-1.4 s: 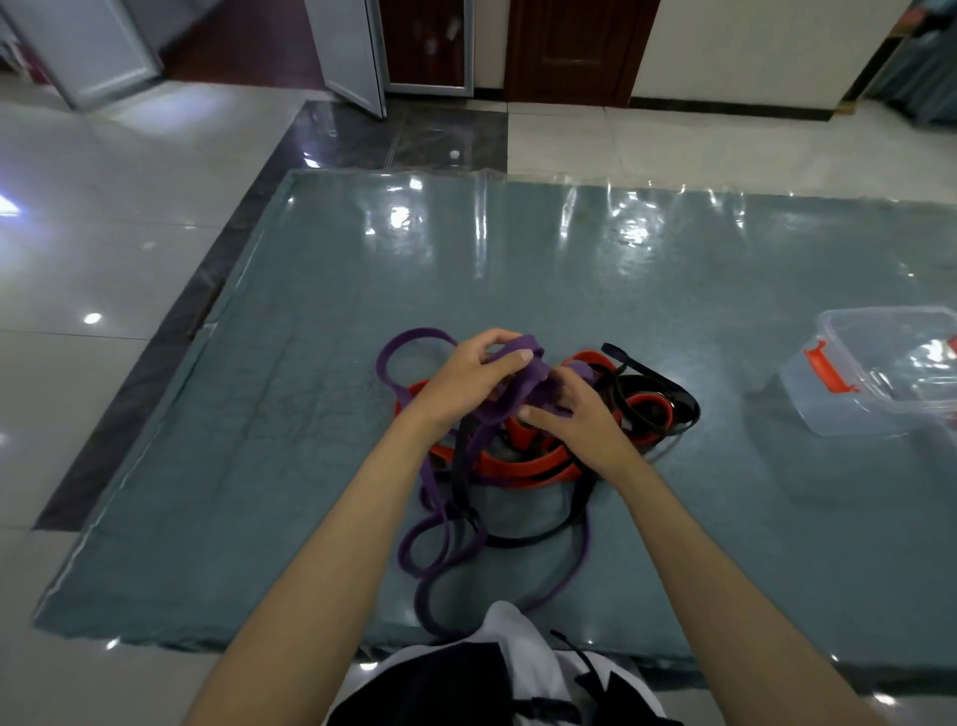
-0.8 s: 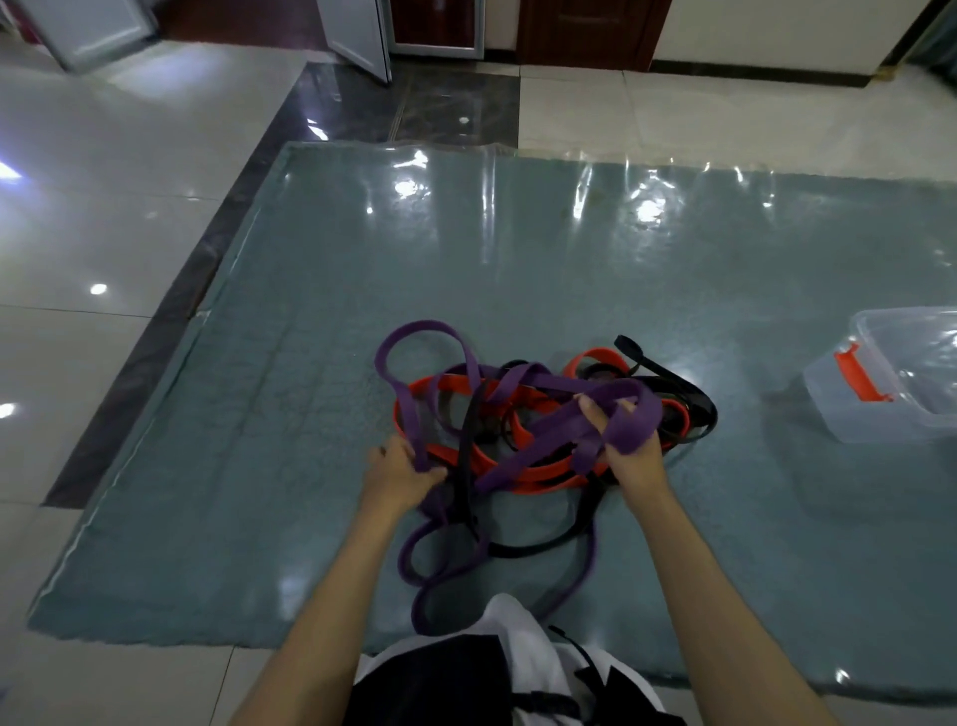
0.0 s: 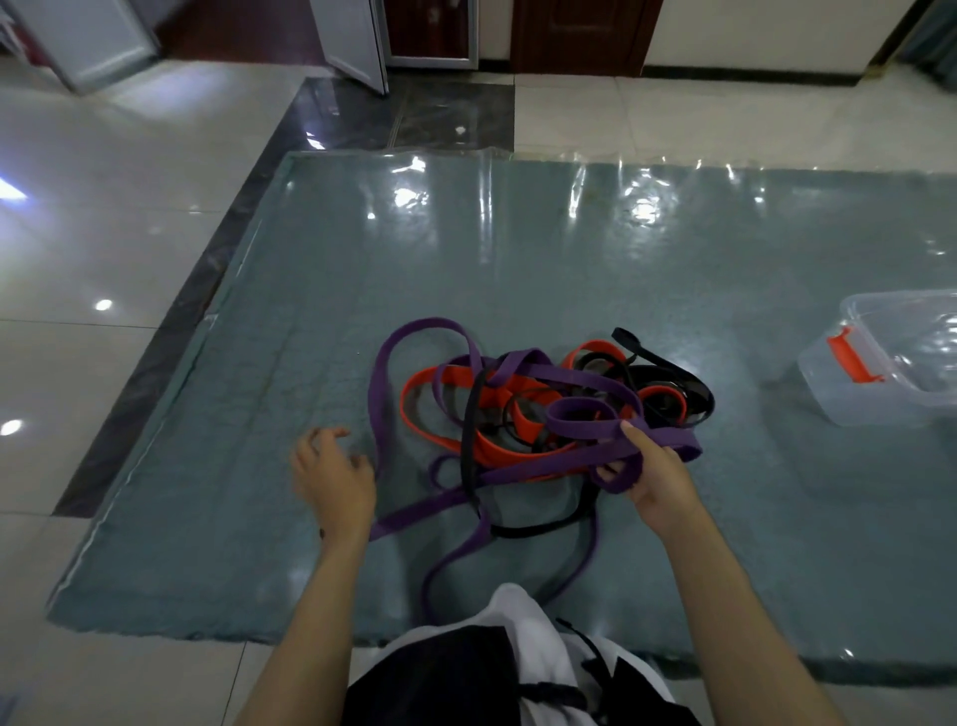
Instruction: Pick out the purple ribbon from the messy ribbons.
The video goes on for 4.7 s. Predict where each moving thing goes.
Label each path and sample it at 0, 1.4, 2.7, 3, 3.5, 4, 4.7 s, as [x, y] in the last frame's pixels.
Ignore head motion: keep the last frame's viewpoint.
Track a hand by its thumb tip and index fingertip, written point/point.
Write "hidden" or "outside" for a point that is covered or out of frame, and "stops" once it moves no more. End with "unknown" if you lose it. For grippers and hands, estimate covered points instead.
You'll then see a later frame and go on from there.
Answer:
purple ribbon: [595, 434] [611, 460] [583, 458] [568, 449] [565, 408] [600, 404] [517, 439]
purple ribbon: [389, 472] [415, 488] [410, 458] stops
wide black ribbon: [476, 457] [443, 418] [455, 375] [459, 360] [458, 350] [474, 355] [673, 418]
left hand: [355, 464]/[348, 440] [419, 447]/[419, 439] [417, 425]/[410, 397] [443, 410]/[415, 390] [423, 432]/[408, 387] [429, 429]/[444, 408] [345, 361]/[337, 359]
right hand: [622, 428]/[616, 425] [682, 462]/[663, 464] [661, 444]/[672, 469] [569, 397]/[570, 379] [581, 358]/[556, 366] [594, 334]/[584, 336] [623, 364]/[609, 347]

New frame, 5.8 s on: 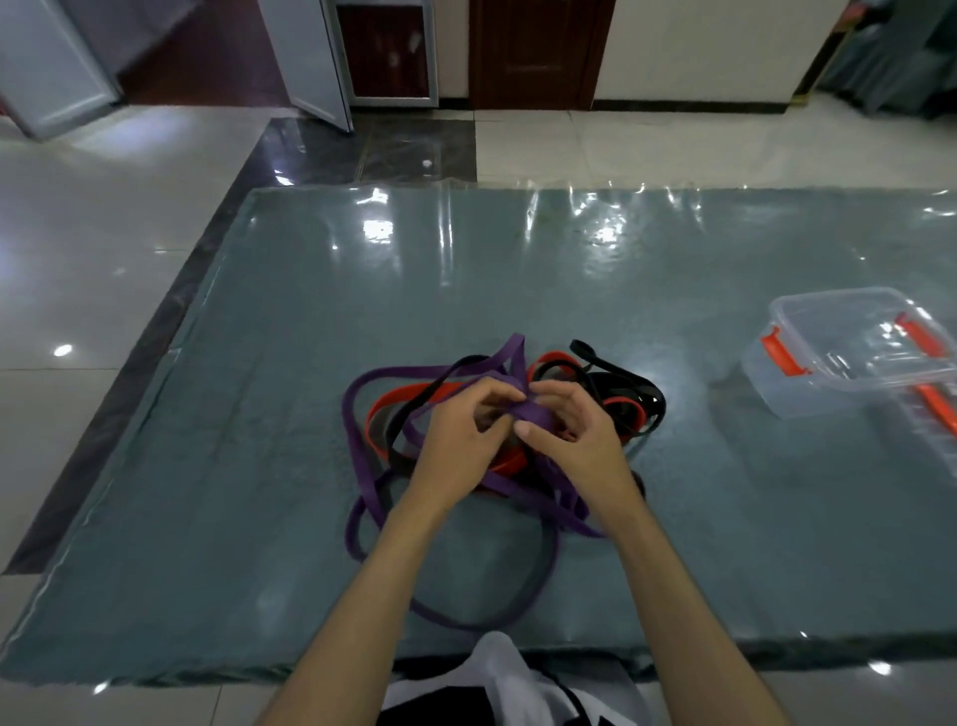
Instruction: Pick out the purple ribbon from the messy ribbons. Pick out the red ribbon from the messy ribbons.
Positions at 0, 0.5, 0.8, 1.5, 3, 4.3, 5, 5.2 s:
purple ribbon: [535, 434] [547, 378] [521, 361] [646, 400] [837, 494] [857, 491] stops
wide red ribbon: [434, 412] [434, 412] [434, 412] [434, 412] [434, 412] [434, 412] [505, 418] [496, 422]
left hand: [512, 416]/[524, 397] [554, 282]/[547, 267] [450, 241]/[439, 230] [577, 406]/[551, 345] [912, 496]/[904, 465] [693, 497]/[675, 465] [501, 488]/[500, 448] [498, 494]/[497, 450]
right hand: [516, 427]/[530, 391] [509, 449]/[504, 413] [555, 423]/[556, 394] [727, 363]/[729, 326] outside/[952, 455] [797, 482]/[777, 469] [581, 442]/[561, 432] [534, 469]/[512, 440]

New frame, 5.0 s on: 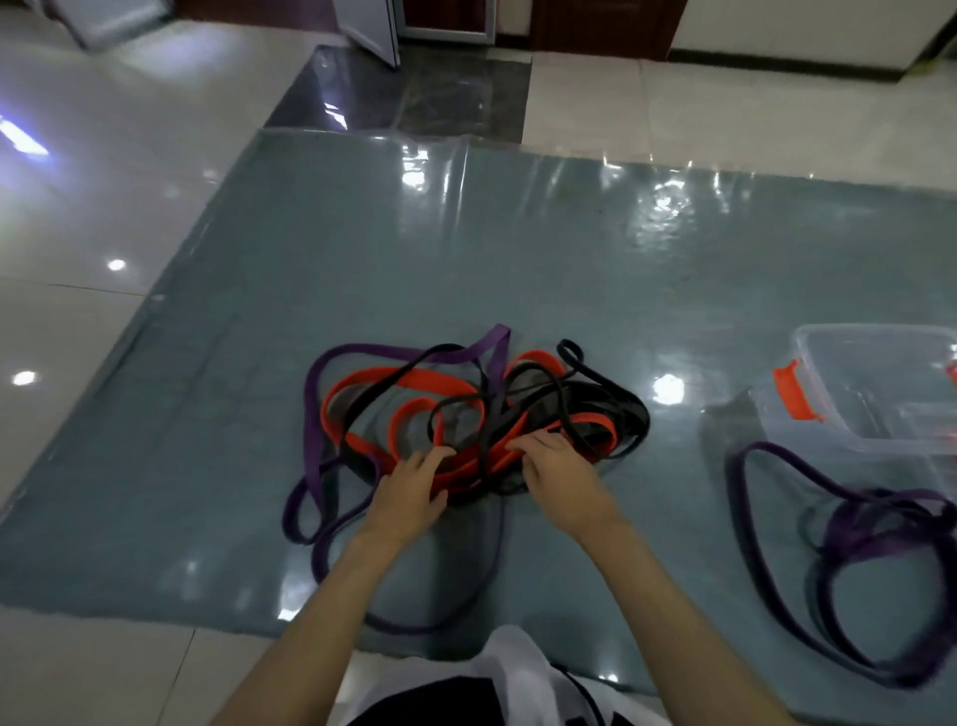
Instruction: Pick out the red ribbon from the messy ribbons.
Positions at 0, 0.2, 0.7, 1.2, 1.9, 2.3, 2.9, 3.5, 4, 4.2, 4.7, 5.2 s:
purple ribbon: [321, 472] [321, 472] [321, 472] [330, 464] [346, 454] [360, 456] [335, 464] stops
wide red ribbon: [449, 427] [451, 426] [455, 442] [456, 452] [463, 450] [470, 444] [460, 452] [486, 442] [492, 447] [497, 447] [492, 406] [482, 439]
wide black ribbon: [531, 427] [531, 427] [531, 427] [531, 427] [545, 453] [552, 443] [554, 451] stops
left hand: [442, 494]/[450, 451] [438, 500]/[446, 453] [342, 494]/[353, 456] [385, 483]/[378, 478] [371, 475]/[359, 475] [353, 435]/[334, 437] [412, 453]/[413, 426] [482, 499]/[495, 458] [482, 499]/[484, 484] [484, 473]/[483, 460] [461, 434]/[463, 421] [451, 472]/[424, 376]
right hand: [531, 463]/[513, 447] [479, 481]/[463, 446] [516, 495]/[527, 479] [520, 506]/[518, 475] [529, 501]/[532, 486] [580, 466]/[579, 446] [484, 506]/[484, 466] [560, 498]/[579, 469] [601, 456]/[623, 462] [610, 456]/[621, 458] [574, 492]/[592, 444] [565, 511]/[563, 502]

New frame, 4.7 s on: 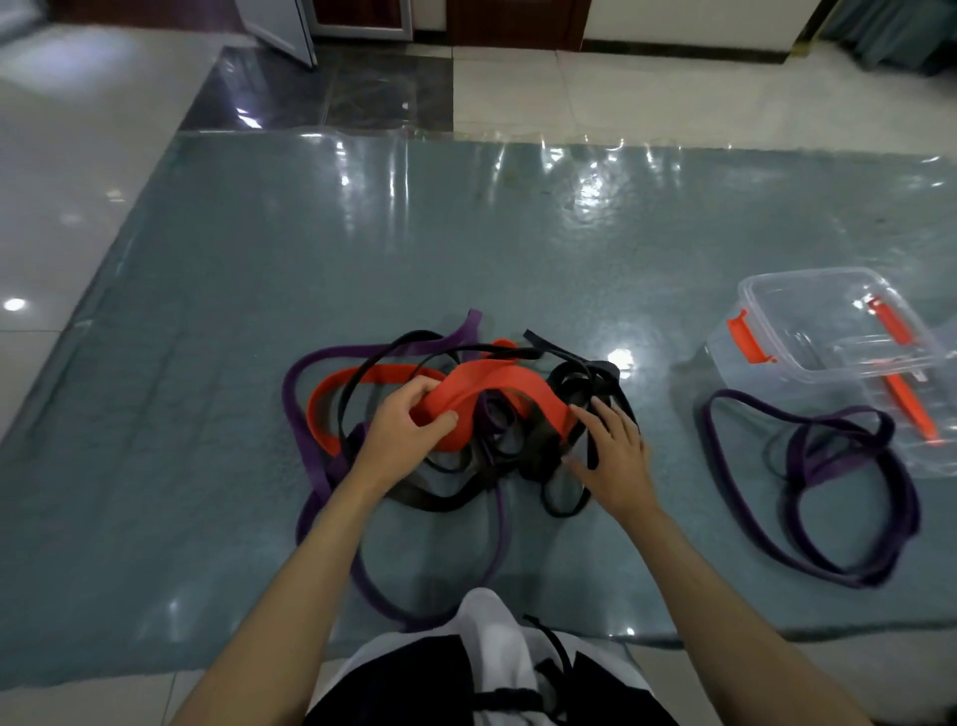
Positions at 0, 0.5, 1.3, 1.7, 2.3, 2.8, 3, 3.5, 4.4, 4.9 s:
wide red ribbon: [471, 392] [465, 437] [468, 427] [468, 428] [475, 427] [477, 449] [488, 455] [459, 463] [449, 435] [451, 429]
wide black ribbon: [541, 442] [541, 442] [550, 418] [549, 414] [555, 410] [545, 401] [560, 416] [551, 423] [536, 409] [511, 422]
thin black ribbon: [576, 382] [576, 382] [576, 382] [563, 376] [573, 383] [584, 401] stops
left hand: [455, 416]/[455, 403] [446, 458]/[406, 365] [508, 513]/[526, 487] [494, 519]/[515, 496] [508, 497]/[519, 472] [510, 489]/[516, 456] [531, 508]/[542, 470] [447, 552]/[458, 514] [434, 481]/[435, 433] [473, 449]/[478, 426]
right hand: [566, 461]/[577, 412] [562, 479]/[560, 471] [536, 439]/[543, 448] [581, 383]/[583, 390] [593, 427]/[594, 421] [528, 462]/[542, 408] [545, 462]/[537, 452] [573, 467]/[553, 443] [556, 425]/[553, 407] [512, 455]/[499, 424]

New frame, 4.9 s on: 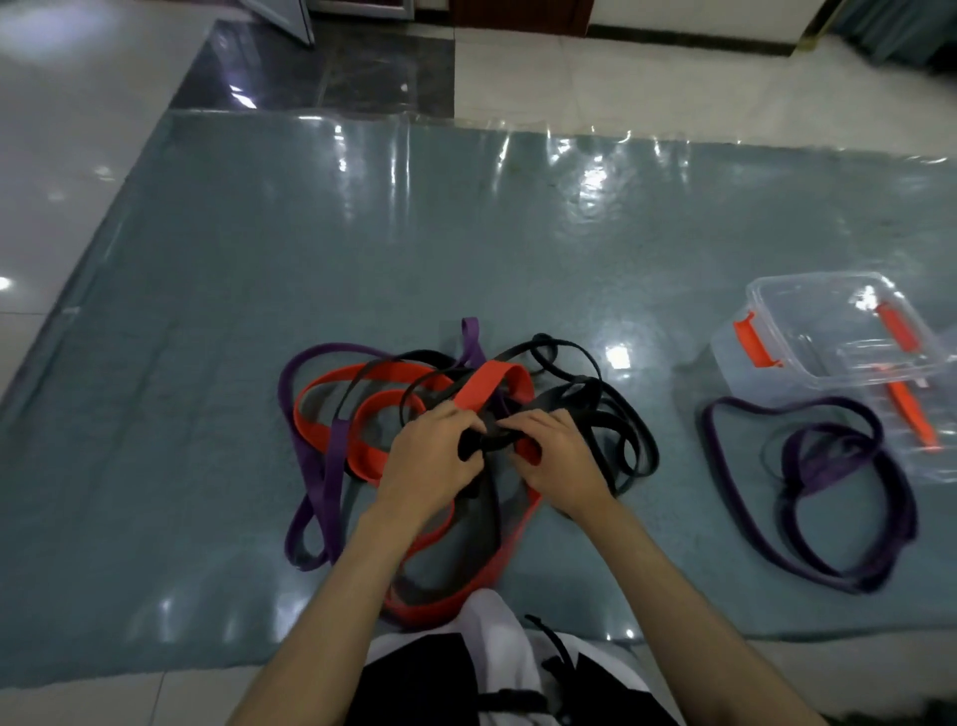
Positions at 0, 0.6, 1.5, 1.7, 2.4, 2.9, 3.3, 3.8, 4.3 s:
wide red ribbon: [456, 434] [444, 479] [447, 495] [447, 495] [521, 504] [535, 512] [483, 499] [432, 457] [431, 452]
wide black ribbon: [516, 427] [528, 368] [465, 420] [462, 415] [480, 444] [524, 494] [607, 485] stops
thin black ribbon: [591, 401] [591, 401] [579, 413] [575, 412] [540, 378] stops
left hand: [477, 453]/[482, 430] [452, 429]/[448, 384] [433, 411]/[428, 398] [409, 395]/[405, 379] [475, 427]/[459, 445] [567, 488]/[569, 547] [480, 470]/[458, 521] [370, 451]/[354, 422] [378, 437]/[392, 410]
right hand: [515, 458]/[503, 426] [570, 340]/[563, 347] [564, 405]/[567, 402] [537, 491]/[541, 494] [577, 438]/[574, 426] [597, 402]/[615, 390] [554, 412]/[570, 403] [467, 430]/[494, 413] [439, 466]/[440, 441]

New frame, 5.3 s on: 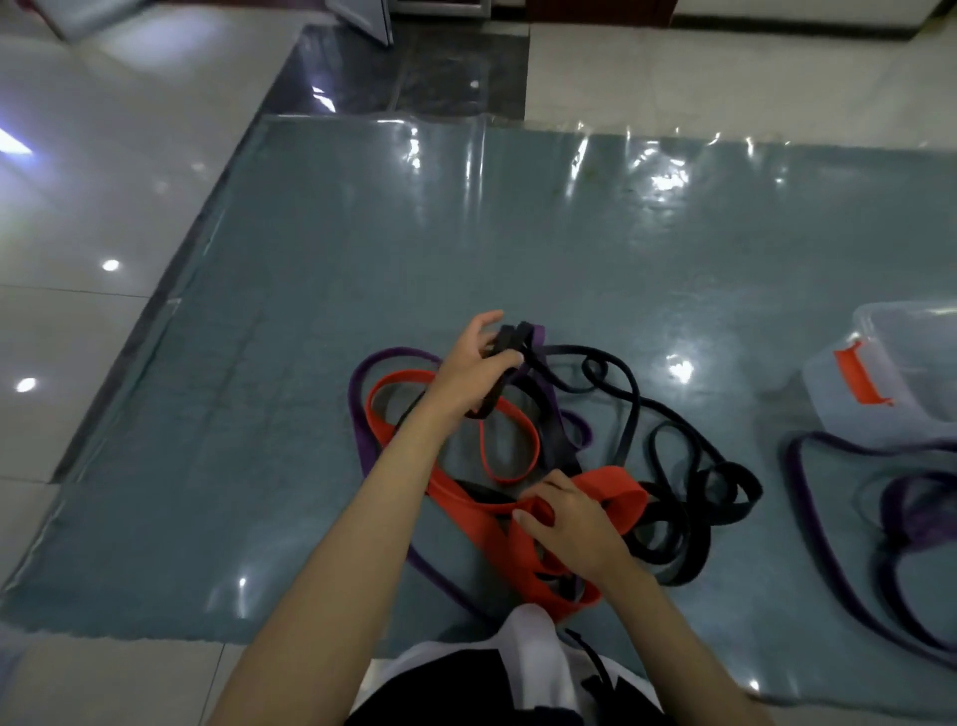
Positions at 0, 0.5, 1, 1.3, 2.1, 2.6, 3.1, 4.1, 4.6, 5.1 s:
purple ribbon: [368, 446] [368, 446] [394, 482] [393, 484] [394, 504] [407, 557] [405, 657] stops
wide red ribbon: [508, 516] [514, 530] [494, 506] [491, 498] [604, 514] [628, 588] [601, 559] [617, 608] [823, 579] outside
wide black ribbon: [613, 472] [645, 496] [640, 502] [640, 502] [564, 530] [587, 696] stops
left hand: [519, 357]/[509, 318] [485, 431]/[495, 421] [433, 428]/[422, 394] [434, 420]/[418, 397] [406, 424]/[398, 384] [412, 460]/[407, 418] [473, 529]/[452, 535] [561, 456]/[568, 444] [701, 486]/[677, 384] outside
right hand: [514, 510]/[519, 499] [529, 518]/[535, 507] [490, 511]/[511, 457] [498, 500]/[517, 479] [643, 441]/[658, 456] [649, 489]/[667, 515] [628, 508]/[650, 533] [657, 482]/[656, 511] [761, 454]/[730, 453] outside

